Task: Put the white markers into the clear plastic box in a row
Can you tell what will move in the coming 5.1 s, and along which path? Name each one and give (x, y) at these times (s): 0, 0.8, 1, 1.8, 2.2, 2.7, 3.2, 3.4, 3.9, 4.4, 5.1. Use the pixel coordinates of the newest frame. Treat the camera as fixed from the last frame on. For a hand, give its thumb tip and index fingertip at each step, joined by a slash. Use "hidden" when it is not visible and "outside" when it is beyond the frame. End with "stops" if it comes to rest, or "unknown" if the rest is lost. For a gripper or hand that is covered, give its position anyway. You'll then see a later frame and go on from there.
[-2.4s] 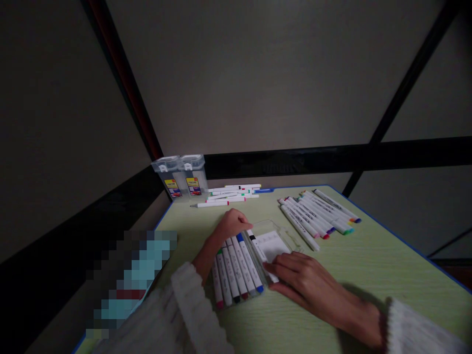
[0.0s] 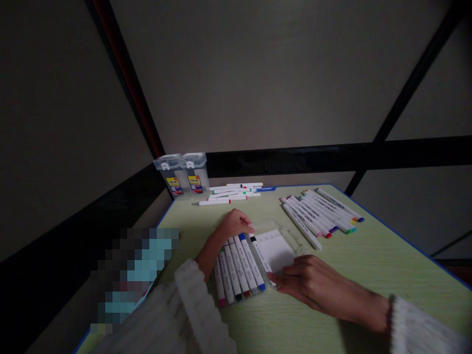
left hand: (253, 233)/(251, 228) (252, 232)/(247, 226) (252, 232)/(248, 229) (252, 232)/(249, 229) (251, 232)/(249, 230) (250, 227)/(249, 230) (251, 226)/(248, 230) (251, 226)/(248, 230) (247, 227)/(249, 229) (240, 229)/(246, 225) (238, 229)/(245, 225)

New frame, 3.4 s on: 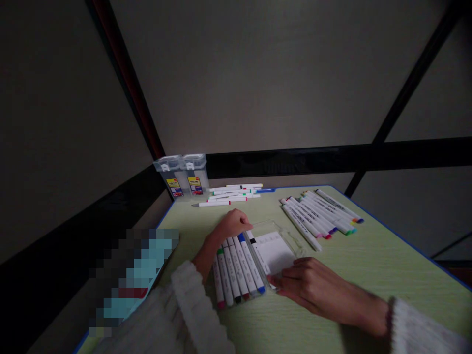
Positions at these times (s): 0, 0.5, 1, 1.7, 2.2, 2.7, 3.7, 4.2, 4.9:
white marker with black band: (260, 258) (260, 257) (260, 257) (260, 256) (259, 255) (254, 250) (250, 249) stops
open clear plastic marker box: (257, 264) (257, 264) (257, 264) (257, 264) (256, 261) (251, 255) (247, 253) stops
left hand: (250, 227)/(248, 232) (246, 228)/(249, 231) (240, 231)/(246, 227) (238, 231)/(245, 226) (235, 229)/(245, 228) (230, 225)/(242, 226) (222, 211)/(224, 201) (226, 210)/(218, 200) (225, 211)/(217, 201)
right hand: (278, 289)/(268, 284) (276, 289)/(268, 285) (277, 289)/(268, 283) (277, 288)/(268, 284) (277, 286)/(266, 280) (279, 281)/(282, 286) (276, 289)/(265, 283) (276, 288)/(267, 285) (276, 289)/(263, 282)

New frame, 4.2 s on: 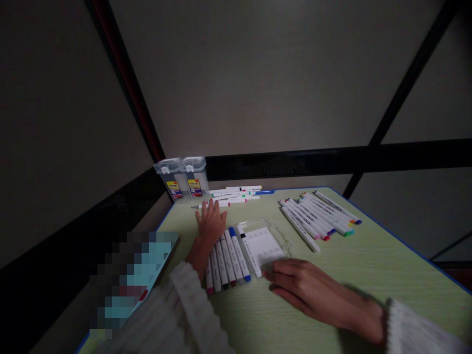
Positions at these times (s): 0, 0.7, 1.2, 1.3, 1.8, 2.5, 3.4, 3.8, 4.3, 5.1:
white marker with red end: (211, 206) (212, 206) (211, 206) (212, 206) (212, 208) (213, 211) (213, 217) (215, 214) (219, 210) (222, 207)
left hand: (225, 212)/(217, 202) (225, 213)/(216, 203) (225, 213)/(217, 203) (224, 214)/(217, 203) (223, 215)/(218, 203) (220, 216)/(222, 209) (217, 217)/(223, 214) (216, 217)/(225, 214) (220, 216)/(229, 213) (224, 210)/(234, 207)

